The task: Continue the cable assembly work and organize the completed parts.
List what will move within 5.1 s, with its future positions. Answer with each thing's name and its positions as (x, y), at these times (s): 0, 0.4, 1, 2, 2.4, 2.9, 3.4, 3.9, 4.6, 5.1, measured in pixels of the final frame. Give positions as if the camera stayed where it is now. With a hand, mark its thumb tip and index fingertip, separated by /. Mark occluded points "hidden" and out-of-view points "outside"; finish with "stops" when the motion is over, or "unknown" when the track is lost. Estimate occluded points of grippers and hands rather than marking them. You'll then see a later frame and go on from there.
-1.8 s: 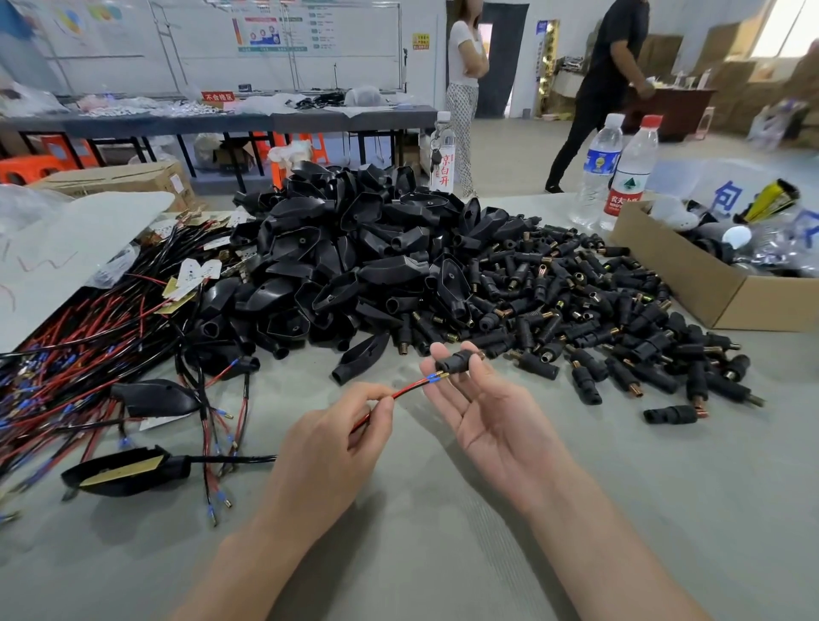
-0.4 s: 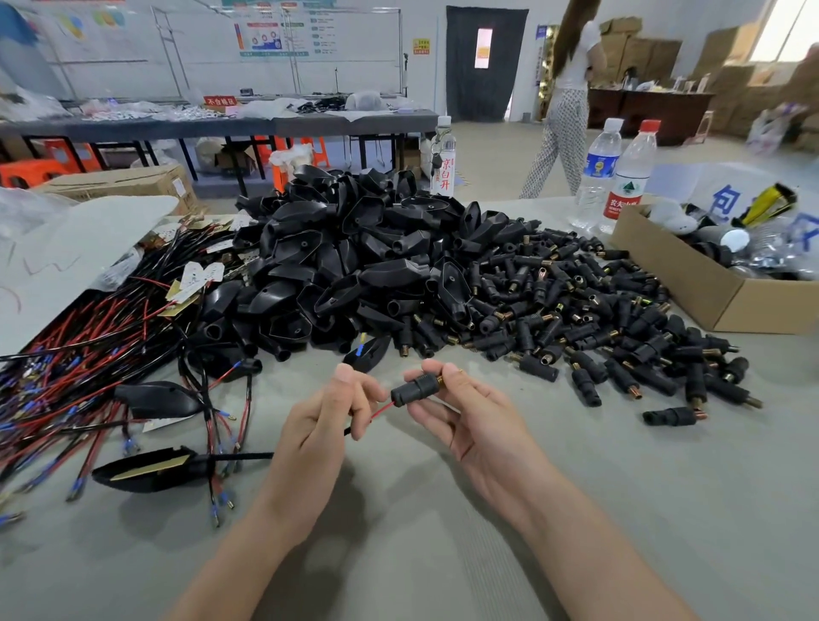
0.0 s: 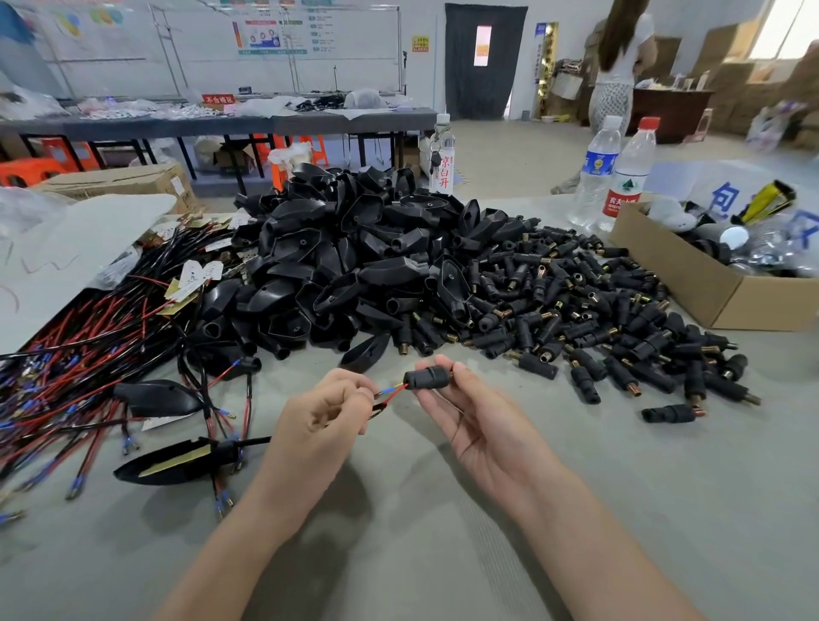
black lamp housing with wired circuit board: (179, 461) (181, 461) (180, 463) (149, 491) (133, 492) (137, 483) (140, 480) stops
black rubber stem with brass tip: (427, 378) (425, 380) (422, 383) (410, 389) (411, 394) (409, 387) (410, 387) (409, 384) stops
left hand: (366, 397)/(352, 441) (368, 397)/(355, 442) (367, 388)/(392, 416) (391, 408)/(389, 426) (386, 415)/(378, 419) (379, 408)/(382, 403) (382, 408)/(376, 400) (371, 401)/(385, 398) (373, 394)/(380, 388) (382, 397)/(383, 394)
right hand: (448, 366)/(424, 362) (445, 367)/(421, 363) (446, 362)/(421, 360) (434, 369)/(408, 369) (437, 369)/(407, 368) (435, 371)/(407, 366) (433, 371)/(408, 367) (433, 370)/(405, 368) (440, 361)/(411, 357) (432, 369)/(414, 354)

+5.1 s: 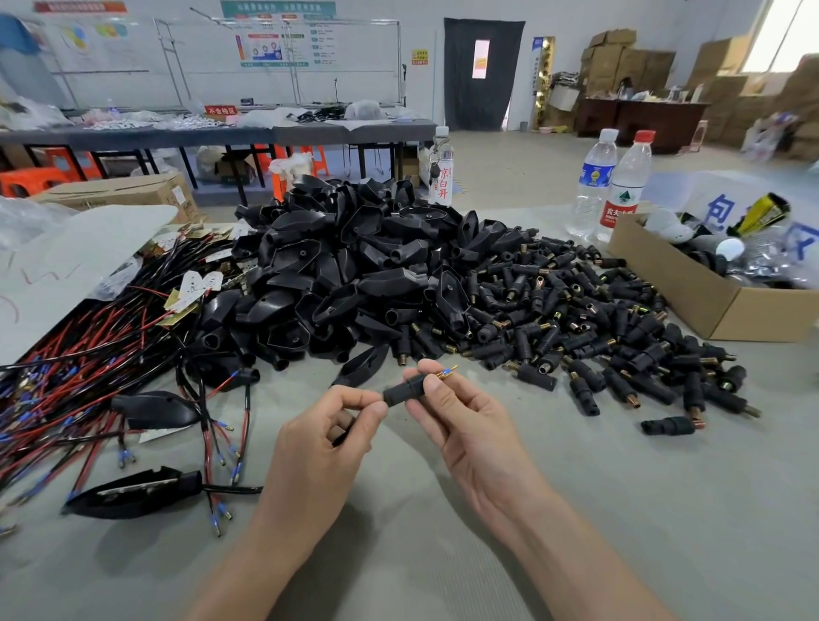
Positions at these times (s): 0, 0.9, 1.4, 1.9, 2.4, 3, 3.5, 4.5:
black lamp housing with wired circuit board: (138, 493) (150, 490) (188, 480) (196, 477) (203, 472) (205, 472) (211, 469) (233, 463)
black rubber stem with brass tip: (406, 391) (394, 408) (426, 393) (424, 396) (427, 398) (427, 402) (411, 404) (412, 401)
left hand: (381, 410)/(382, 407) (388, 427)/(391, 414) (380, 426)/(379, 422) (378, 422)/(375, 424) (378, 427)/(377, 424) (381, 423)/(379, 422) (380, 425)/(383, 424) (378, 421)/(374, 421)
right hand: (431, 381)/(413, 366) (446, 367)/(415, 369) (476, 355)/(448, 361) (483, 356)/(458, 360) (452, 369)/(430, 376) (436, 369)/(418, 400) (431, 377)/(405, 382) (432, 375)/(408, 375)

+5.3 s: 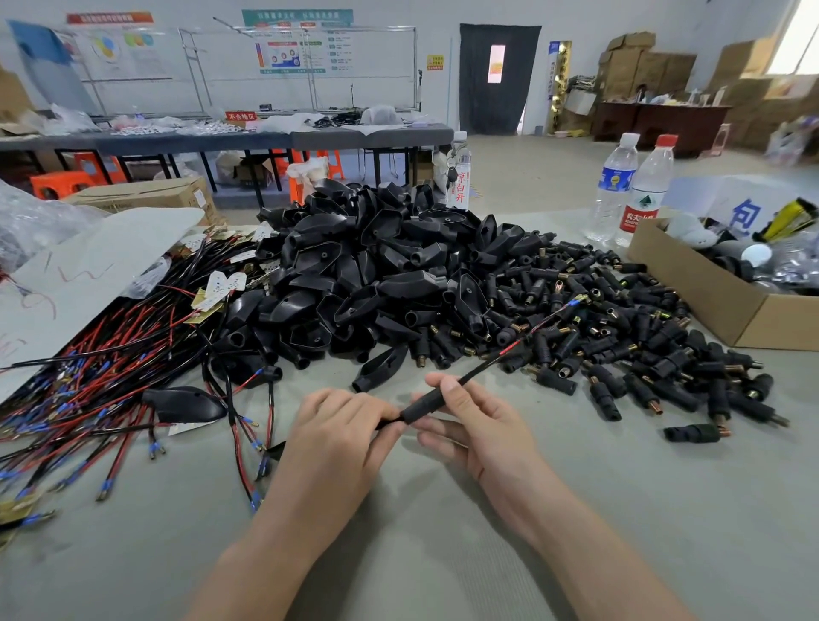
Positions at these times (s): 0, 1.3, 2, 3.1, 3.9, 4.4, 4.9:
black lamp housing with wired circuit board: (276, 452) (377, 431) (380, 436) (382, 444) (386, 444) (380, 437) (388, 432)
black rubber stem with brass tip: (424, 406) (411, 416) (414, 421) (441, 409) stops
left hand: (399, 422)/(393, 420) (402, 426)/(401, 417) (406, 436)/(406, 420) (398, 438)/(402, 440) (383, 413)/(384, 427) (373, 408)/(381, 413) (375, 422)/(395, 411)
right hand: (444, 379)/(420, 379) (487, 361)/(460, 372) (510, 353)/(485, 356) (461, 384)/(441, 371) (459, 387)/(435, 384) (457, 389)/(434, 386) (465, 388)/(440, 383)

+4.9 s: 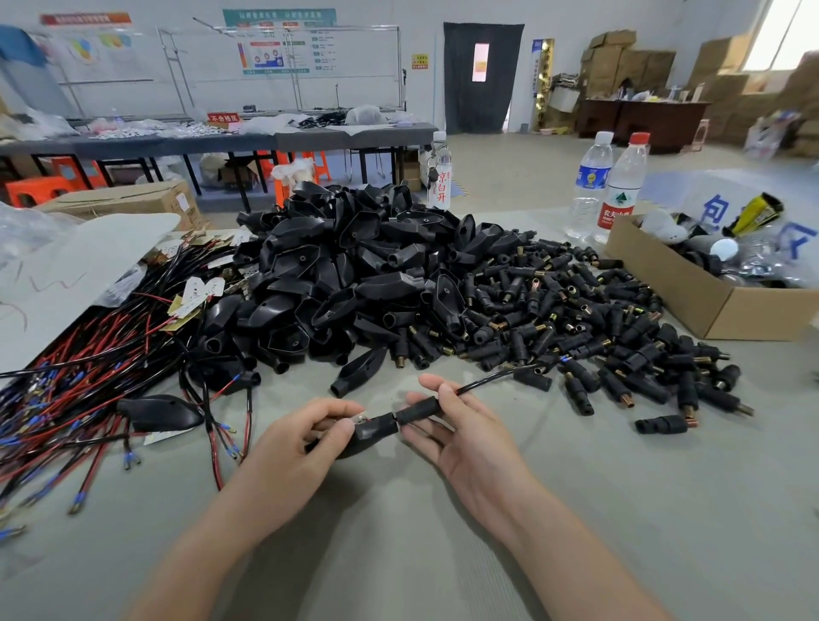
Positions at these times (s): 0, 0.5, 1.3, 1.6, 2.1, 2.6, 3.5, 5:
black lamp housing with wired circuit board: (362, 434) (355, 435) (369, 442) (365, 439) (354, 437) (349, 433) (350, 433) (345, 439)
black rubber stem with brass tip: (417, 411) (418, 415) (431, 413) (427, 411) (404, 408) (402, 401) (402, 405) (377, 415)
left hand: (350, 425)/(368, 414) (349, 426)/(371, 397) (345, 429)/(370, 430) (383, 438)/(386, 419) (382, 434)/(386, 418) (382, 427)/(384, 411) (377, 428)/(377, 411) (379, 433)/(379, 404)
right hand: (439, 388)/(415, 384) (439, 388)/(415, 382) (451, 380)/(429, 379) (452, 375)/(432, 377) (423, 386)/(413, 380) (420, 394)/(411, 373) (419, 384)/(405, 382) (410, 394)/(406, 399)

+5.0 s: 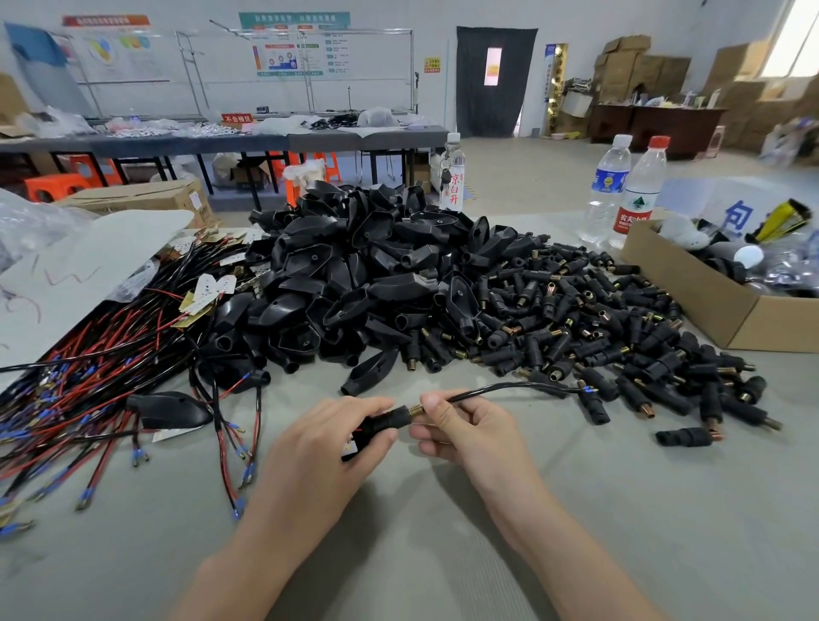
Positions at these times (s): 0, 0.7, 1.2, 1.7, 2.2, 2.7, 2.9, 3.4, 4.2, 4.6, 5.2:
black lamp housing with wired circuit board: (357, 442) (365, 439) (387, 420) (390, 420) (390, 419) (389, 413) (381, 409) (155, 464) outside outside hidden
black rubber stem with brass tip: (390, 419) (399, 421) (437, 398) (440, 398) (439, 398) (437, 399) (434, 399) (250, 447) outside outside hidden
left hand: (392, 437)/(392, 407) (398, 441)/(400, 420) (376, 422)/(388, 394) (374, 422)/(392, 400) (369, 419)/(391, 403) (370, 413)/(385, 396) (365, 402)/(376, 391) (311, 431)/(337, 439) outside (221, 436)/(220, 416) (213, 406)/(202, 392)
right hand: (424, 398)/(419, 403) (437, 386)/(429, 400) (478, 371)/(464, 383) (481, 367)/(468, 383) (481, 367)/(467, 381) (483, 369)/(471, 382) (484, 372)/(468, 387) (323, 427)/(298, 450) (220, 527)/(177, 525) (371, 441)/(346, 422) (434, 389)/(414, 374)

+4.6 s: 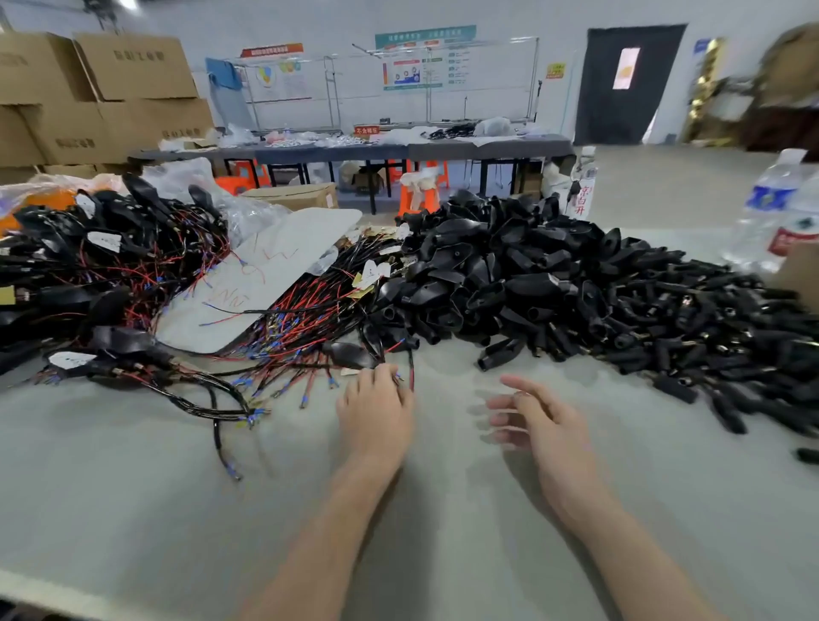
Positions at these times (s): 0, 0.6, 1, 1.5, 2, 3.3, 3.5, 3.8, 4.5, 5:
red and black cable with white LED board: hidden (370, 338) (391, 350) (442, 344) (512, 389) (416, 397) (412, 392) (405, 392) (422, 392) (433, 390)
empty black plastic lamp housing: (503, 352) (503, 352) (503, 352) (503, 352) (503, 352) (503, 352) (503, 352) (509, 346) (551, 389) (543, 403)
left hand: (397, 378)/(393, 365) (383, 359)/(373, 348) (396, 352)/(393, 369) (468, 342)/(476, 362) (549, 399)/(551, 406) (486, 358)/(499, 359) (482, 354)/(505, 355) (476, 349)/(498, 350) (505, 372)/(521, 361) (529, 378)/(532, 379)
right hand: (514, 401)/(496, 382) (567, 372)/(550, 357) (570, 377)/(556, 362) (553, 376)/(538, 364) (594, 382)/(573, 366) (532, 392)/(522, 363) (494, 377)/(494, 343) (486, 373)/(493, 363) (569, 415)/(557, 402) (571, 411)/(564, 392)

